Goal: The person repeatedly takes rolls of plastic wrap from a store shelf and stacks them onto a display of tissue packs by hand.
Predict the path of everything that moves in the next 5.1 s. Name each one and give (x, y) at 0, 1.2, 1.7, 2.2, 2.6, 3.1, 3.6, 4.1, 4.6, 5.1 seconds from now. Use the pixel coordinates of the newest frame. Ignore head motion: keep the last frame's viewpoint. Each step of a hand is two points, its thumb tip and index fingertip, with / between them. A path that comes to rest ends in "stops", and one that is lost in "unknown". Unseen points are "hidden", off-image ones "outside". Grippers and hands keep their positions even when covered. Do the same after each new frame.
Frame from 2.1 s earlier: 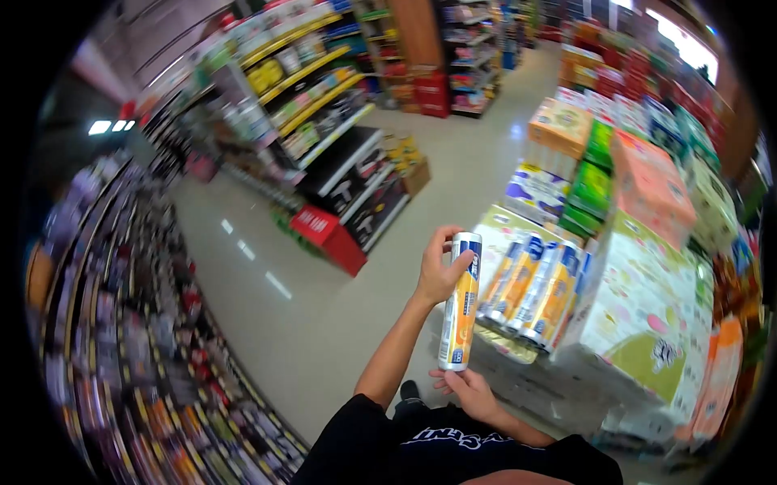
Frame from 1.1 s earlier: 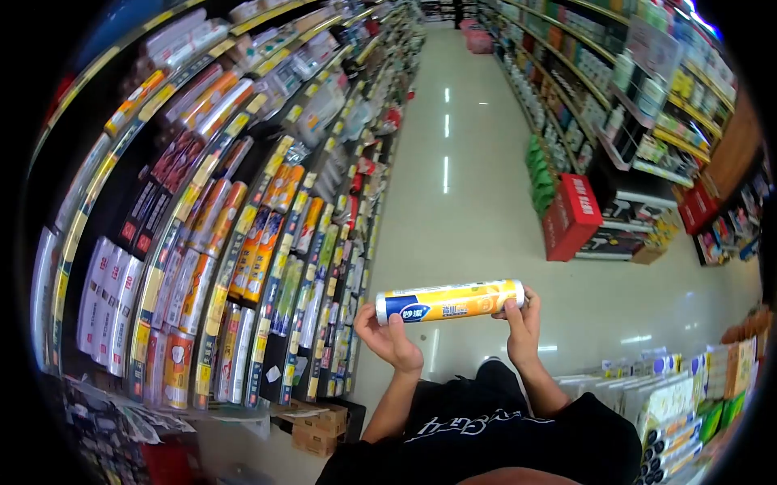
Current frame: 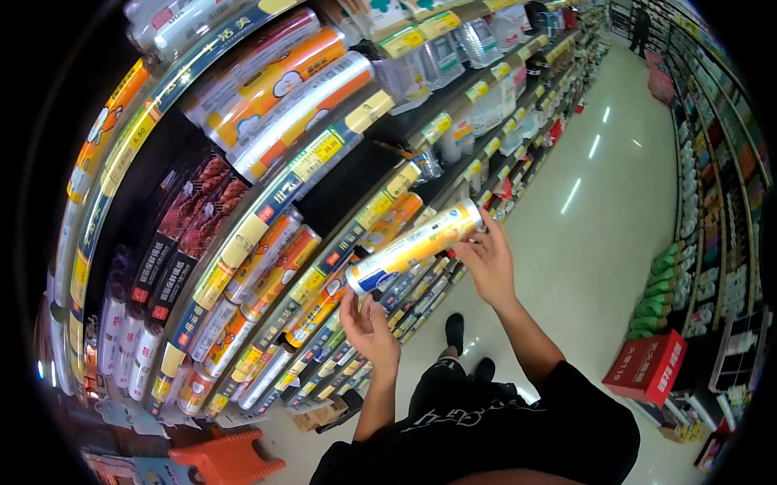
yellow and blue plastic wrap roll: (414, 247) (336, 169) stops
yellow and blue plastic wrap roll: hidden hidden hidden hidden hidden hidden hidden hidden outside (442, 416)
left hand: (374, 305)/(349, 290) (422, 219)/(418, 200) (526, 456)/(550, 450) outside unknown
right hand: (458, 247)/(476, 213) (458, 218)/(466, 199) (532, 471)/(557, 463) outside unknown

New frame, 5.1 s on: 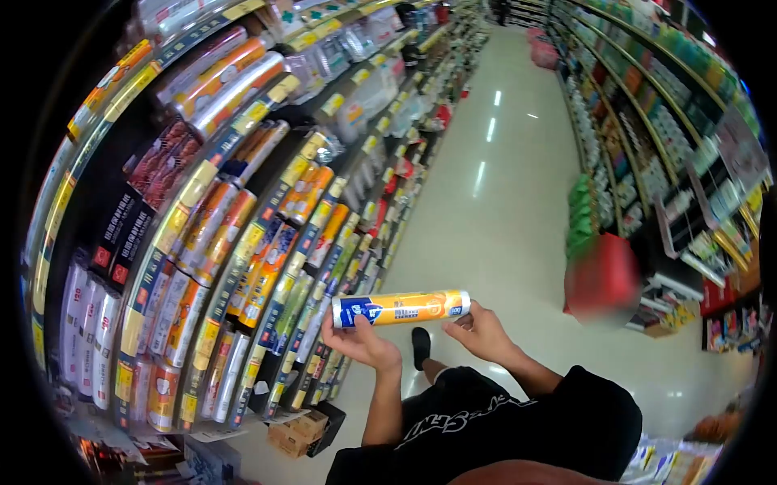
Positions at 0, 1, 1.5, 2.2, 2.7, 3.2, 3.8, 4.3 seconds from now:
yellow and blue plastic wrap roll: (401, 308) (283, 151) (279, 150) stops
left hand: (355, 318)/(329, 313) (272, 179)/(254, 173) (284, 164)/(268, 160) (438, 226)/(418, 227) (552, 326)/(536, 351) (621, 401)/(616, 424) (632, 471)/(633, 482) outside
right hand: (445, 327)/(454, 310) (311, 127)/(314, 122) (306, 144)/(304, 129) (440, 223)/(425, 233) (547, 327)/(528, 335) (623, 408)/(607, 427) outside outside

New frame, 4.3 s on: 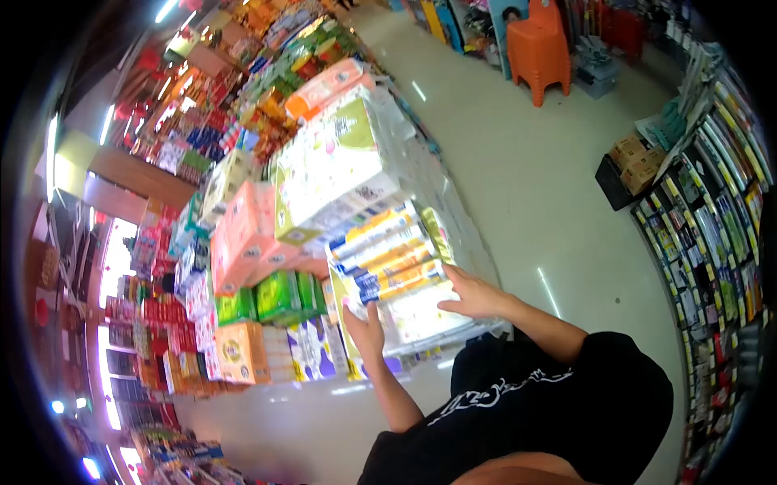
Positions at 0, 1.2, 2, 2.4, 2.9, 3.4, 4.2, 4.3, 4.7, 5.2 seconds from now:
yellow and blue plastic wrap roll: (402, 283) (694, 377) hidden hidden hidden hidden hidden hidden hidden hidden
left hand: (373, 304)/(346, 303) (686, 368)/(697, 337) unknown
right hand: (442, 307)/(446, 267) (686, 418)/(689, 421) unknown

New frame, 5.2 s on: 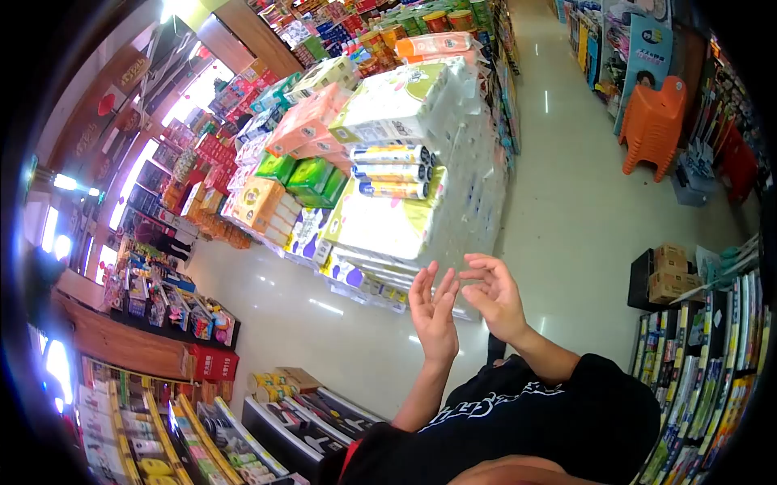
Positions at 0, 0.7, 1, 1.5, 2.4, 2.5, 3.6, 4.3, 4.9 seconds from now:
yellow and blue plastic wrap roll: (388, 154) (388, 154) (384, 153) (379, 159) outside hidden hidden hidden hidden
left hand: (447, 294)/(424, 268) (350, 188)/(346, 184) (354, 163)/(350, 160) (343, 170)/(333, 155) outside outside unknown
right hand: (466, 291)/(471, 265) (406, 177)/(422, 162) (409, 162)/(431, 153) (395, 182)/(447, 166) outside unknown

